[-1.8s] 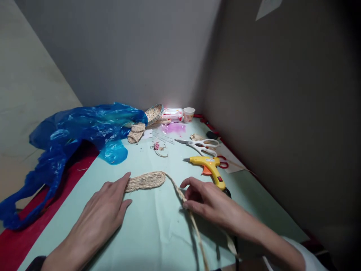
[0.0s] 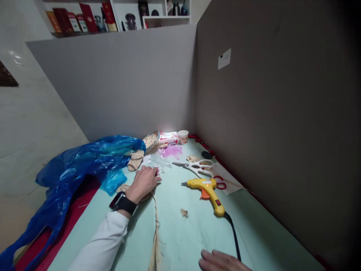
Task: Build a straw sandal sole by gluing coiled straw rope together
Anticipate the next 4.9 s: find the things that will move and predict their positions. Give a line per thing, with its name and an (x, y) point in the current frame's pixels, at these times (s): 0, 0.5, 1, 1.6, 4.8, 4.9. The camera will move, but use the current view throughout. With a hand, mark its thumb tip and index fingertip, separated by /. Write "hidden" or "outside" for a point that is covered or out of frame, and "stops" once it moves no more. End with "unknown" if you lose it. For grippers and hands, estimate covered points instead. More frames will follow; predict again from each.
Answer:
wide pale husk strip: hidden hidden hidden hidden (187, 143) (179, 156)
left hand: (159, 178)/(158, 171) (160, 171)/(159, 165) (168, 178)/(166, 173) (232, 258)/(243, 257) unknown

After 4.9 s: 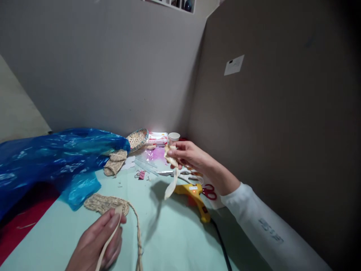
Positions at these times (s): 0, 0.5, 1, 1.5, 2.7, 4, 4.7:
narrow straw strip: (107, 242) (110, 265) outside (137, 268) outside outside (141, 270)
wide pale husk strip: (174, 170) (146, 211) (201, 157) (207, 173) stops
left hand: (123, 214)/(123, 225) (142, 225)/(141, 216) (100, 218)/(107, 222) (132, 200)/(149, 192) (139, 235)/(135, 229) (148, 249)/(144, 234) (145, 243)/(144, 234)
right hand: (166, 152)/(168, 155) (116, 221)/(136, 211) (190, 151)/(190, 150) (120, 241)/(128, 251) (139, 249)/(143, 241) (150, 241)/(150, 240) (150, 248)/(147, 245)

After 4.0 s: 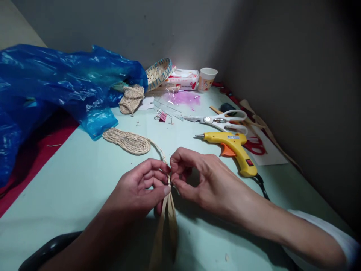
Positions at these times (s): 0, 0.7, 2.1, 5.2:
coiled straw sole with braided tail: (127, 141) (127, 143) (119, 144) hidden
narrow straw strip: (171, 211) (167, 204) (166, 215) hidden
left hand: (174, 186)/(168, 172) (170, 180)/(168, 172) (165, 179)/(164, 176) unknown
right hand: (176, 180)/(178, 179) (177, 186)/(175, 182) (172, 192)/(168, 205) (212, 108)/(214, 106)

